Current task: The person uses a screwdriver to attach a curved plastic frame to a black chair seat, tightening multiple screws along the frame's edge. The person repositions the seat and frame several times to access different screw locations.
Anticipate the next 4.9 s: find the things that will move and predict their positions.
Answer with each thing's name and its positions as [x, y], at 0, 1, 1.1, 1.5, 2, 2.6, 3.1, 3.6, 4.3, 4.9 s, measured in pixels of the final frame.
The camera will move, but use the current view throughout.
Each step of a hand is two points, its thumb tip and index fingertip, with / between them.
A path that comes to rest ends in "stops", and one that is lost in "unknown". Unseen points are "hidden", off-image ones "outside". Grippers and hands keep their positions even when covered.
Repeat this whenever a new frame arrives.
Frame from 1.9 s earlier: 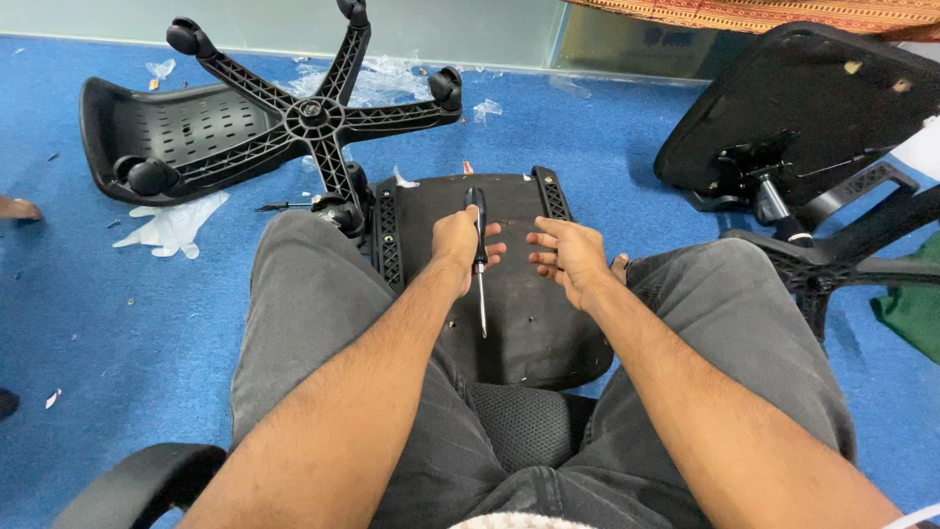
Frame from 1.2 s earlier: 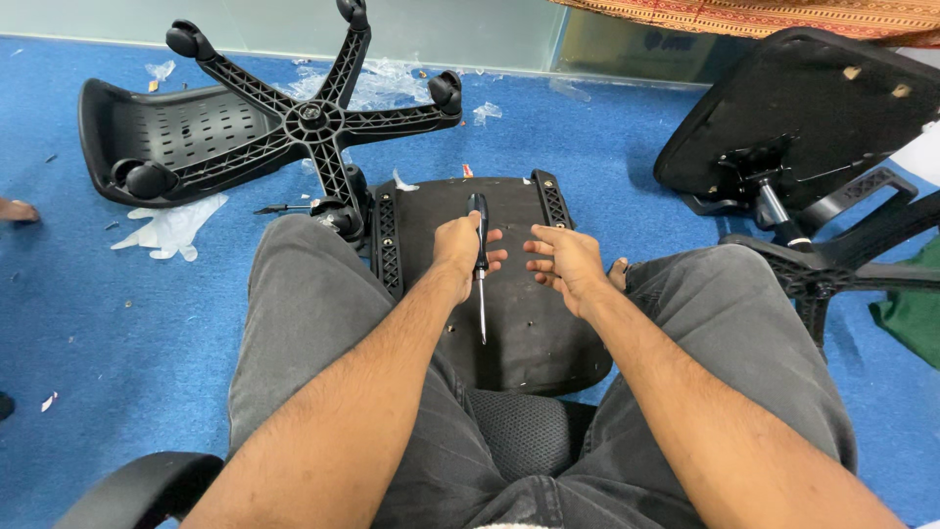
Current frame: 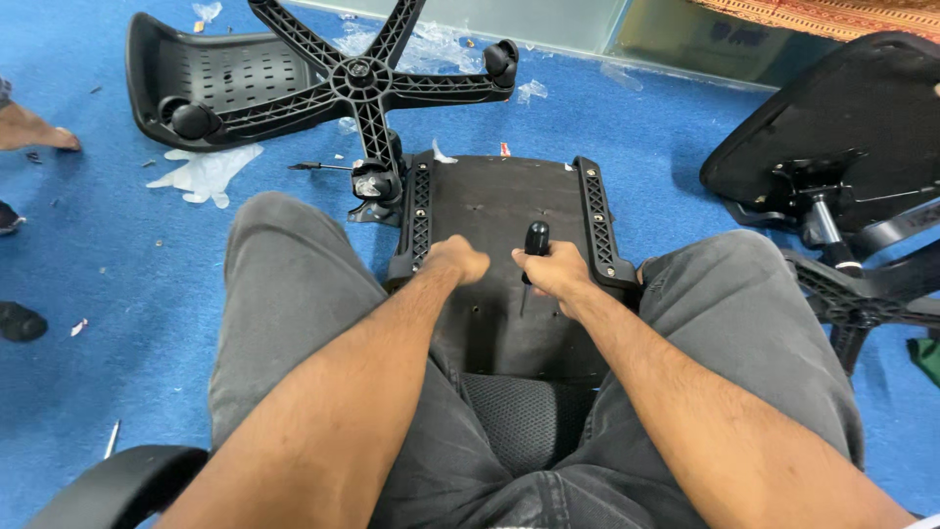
black-handled screwdriver: [532, 267] [523, 238] [522, 237] [505, 266] [483, 294] [473, 290] [475, 292] [471, 293] [461, 303] [458, 293]
black chair seat with curved armrest frames: [507, 267] [514, 266] [516, 269] [528, 276] [525, 274] [521, 269] [523, 273] [520, 274] stops
left hand: [478, 261]/[460, 253] [418, 292]/[411, 279] [416, 297]/[414, 286] [424, 325]/[426, 322] [426, 320]/[429, 317] [429, 318]/[430, 316] [430, 316]/[429, 315] [432, 314]/[431, 315] [434, 312]/[432, 314] [434, 305]/[431, 310]
right hand: [515, 253]/[525, 268] [516, 243]/[519, 229] [515, 241]/[518, 226] [505, 269]/[512, 259] [483, 300]/[489, 284] [465, 290]/[480, 281] [468, 290]/[481, 283] [467, 293]/[481, 283] [456, 292]/[478, 285] [454, 267]/[481, 279]

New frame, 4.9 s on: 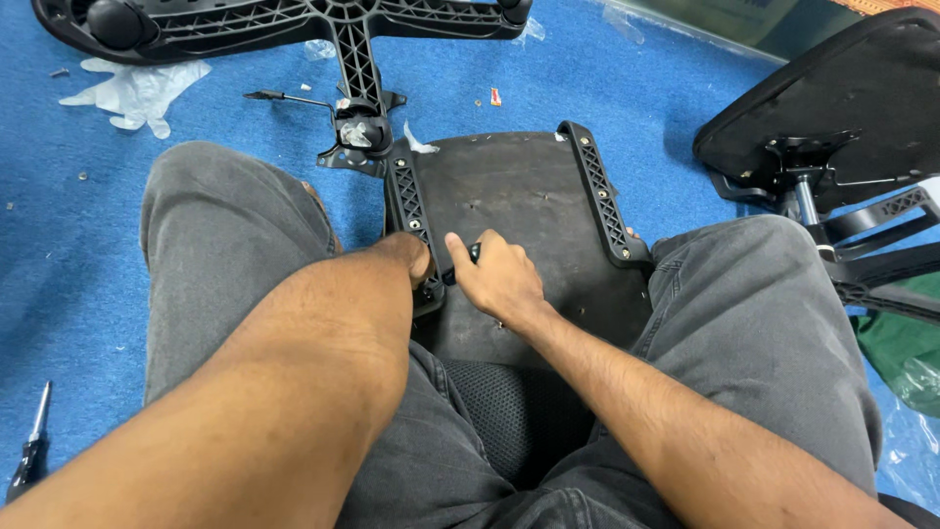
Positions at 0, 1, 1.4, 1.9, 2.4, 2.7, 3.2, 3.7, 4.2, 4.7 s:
black-handled screwdriver: [454, 272] [458, 271] [459, 280] [455, 271] [441, 264] [440, 264] [439, 253] [438, 257] [450, 258] [451, 250]
left hand: [417, 275]/[413, 280] [413, 252]/[408, 260] [422, 258]/[422, 269] [432, 277]/[428, 279] [434, 279]/[429, 272] [438, 282]/[432, 269] [442, 283]/[435, 261] [452, 299]/[441, 259] [437, 269]/[441, 244] [441, 283]/[446, 254]
right hand: [453, 243]/[481, 257] [440, 254]/[467, 252] [492, 288]/[462, 287] [439, 237]/[470, 265] [442, 280]/[443, 258] [436, 251]/[458, 242] [431, 245]/[464, 265] [419, 230]/[459, 249] [450, 275]/[445, 266] [442, 233]/[476, 233]

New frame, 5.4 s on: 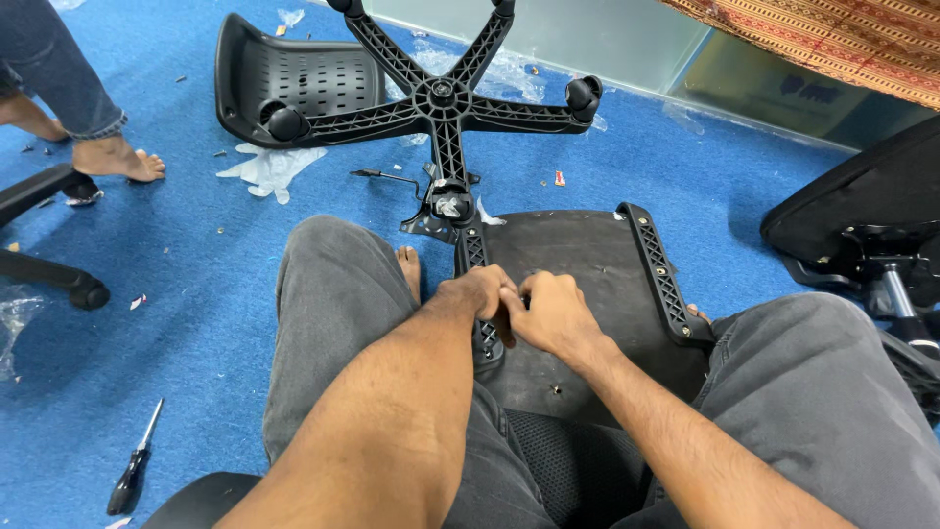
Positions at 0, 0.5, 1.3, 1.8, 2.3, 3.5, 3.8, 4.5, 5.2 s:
left hand: [501, 320]/[512, 303] [501, 331]/[515, 311] [487, 331]/[519, 317] [496, 348]/[502, 332] [509, 348]/[499, 324] [514, 360]/[508, 349] [516, 348]/[511, 340] [511, 355]/[505, 344] [493, 271]/[513, 253]
right hand: [505, 295]/[521, 301] [515, 315]/[519, 310] [509, 311]/[526, 312] [510, 324]/[506, 322] [510, 324]/[501, 317] [509, 324]/[498, 305] [497, 296]/[517, 298] [495, 297]/[515, 285] [508, 310]/[517, 302]

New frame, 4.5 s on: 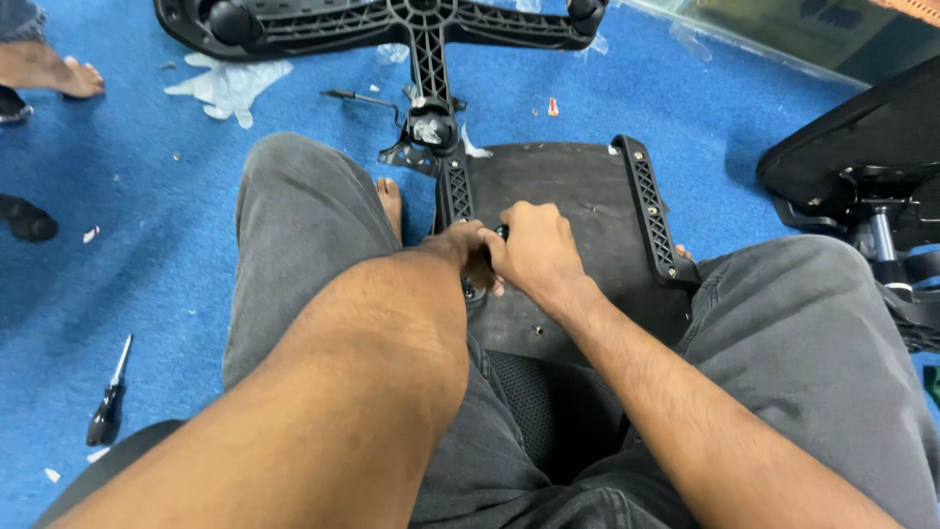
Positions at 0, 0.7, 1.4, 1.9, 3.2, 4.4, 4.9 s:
black-handled screwdriver: [495, 245] [498, 260] [490, 270] stops
left hand: [499, 293]/[492, 282] [484, 202]/[507, 182] [485, 203]/[467, 197] [492, 199]/[473, 194] [487, 202]/[461, 200] stops
right hand: [487, 231]/[508, 218] [499, 246]/[509, 237] [489, 272]/[490, 258] [510, 278]/[498, 273] [498, 265]/[511, 261] [493, 253]/[515, 246] [505, 263]/[509, 266]

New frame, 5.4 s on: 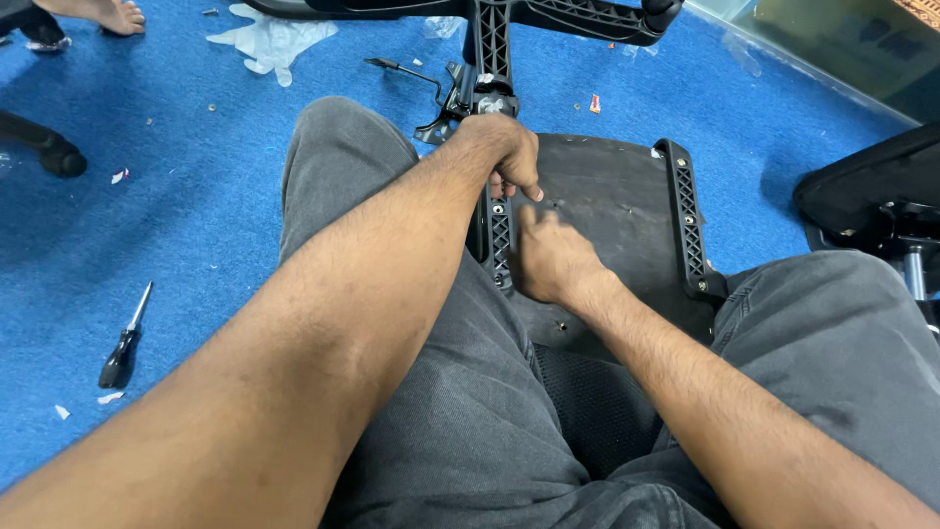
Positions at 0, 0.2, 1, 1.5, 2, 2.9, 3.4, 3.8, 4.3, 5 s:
black chair seat with curved armrest frames: [590, 248] [591, 248] [587, 248] [587, 250] [590, 249] [589, 249] [591, 250] [590, 249] [588, 249] [575, 262]
left hand: [534, 200]/[504, 193] [533, 200]/[505, 193] [535, 202]/[505, 194] [536, 202]/[506, 194] [538, 205]/[507, 196] [537, 205]/[507, 196] [520, 229]/[492, 223] [497, 247]/[472, 239] [503, 245]/[475, 245] [537, 245]/[512, 251]
right hand: [522, 263]/[533, 225] [528, 259]/[553, 256] [523, 284]/[540, 269] [521, 262]/[543, 267] [530, 268]/[547, 241] [519, 260]/[542, 273] [529, 268]/[544, 262] [526, 243]/[544, 247] [533, 241]/[553, 250] [532, 279]/[547, 274]

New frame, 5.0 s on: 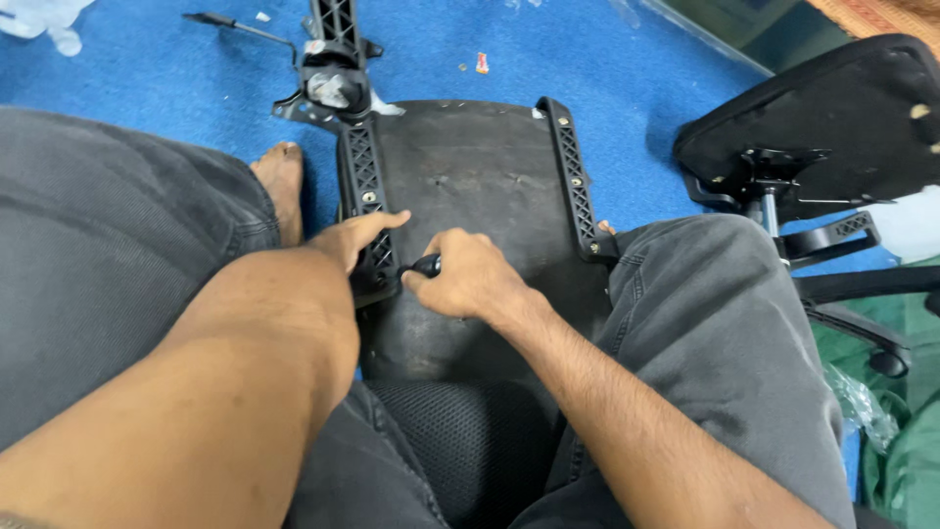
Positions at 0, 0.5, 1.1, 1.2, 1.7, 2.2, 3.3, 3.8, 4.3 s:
black-handled screwdriver: [416, 270] [437, 248] [544, 272] [553, 282] [599, 299] [616, 259] [629, 290] [639, 299] [644, 295]
black chair seat with curved armrest frames: [473, 238] [482, 229] [509, 236] [514, 238] [550, 258] [568, 249] [567, 232] [575, 236] [583, 238]
left hand: [429, 225]/[405, 233] [425, 209]/[401, 219] [473, 233]/[423, 223] [474, 233]/[419, 226] [520, 259]/[443, 231] [540, 207]/[464, 179] [540, 205]/[458, 172] [546, 205]/[490, 168] [543, 213]/[499, 191]
right hand: [411, 281]/[431, 269] [437, 257]/[454, 239] [566, 241]/[578, 268] [576, 243]/[588, 279] [641, 254]/[630, 278] [656, 231]/[645, 247] [677, 287]/[670, 274] [678, 310]/[714, 252] [670, 311]/[683, 271]

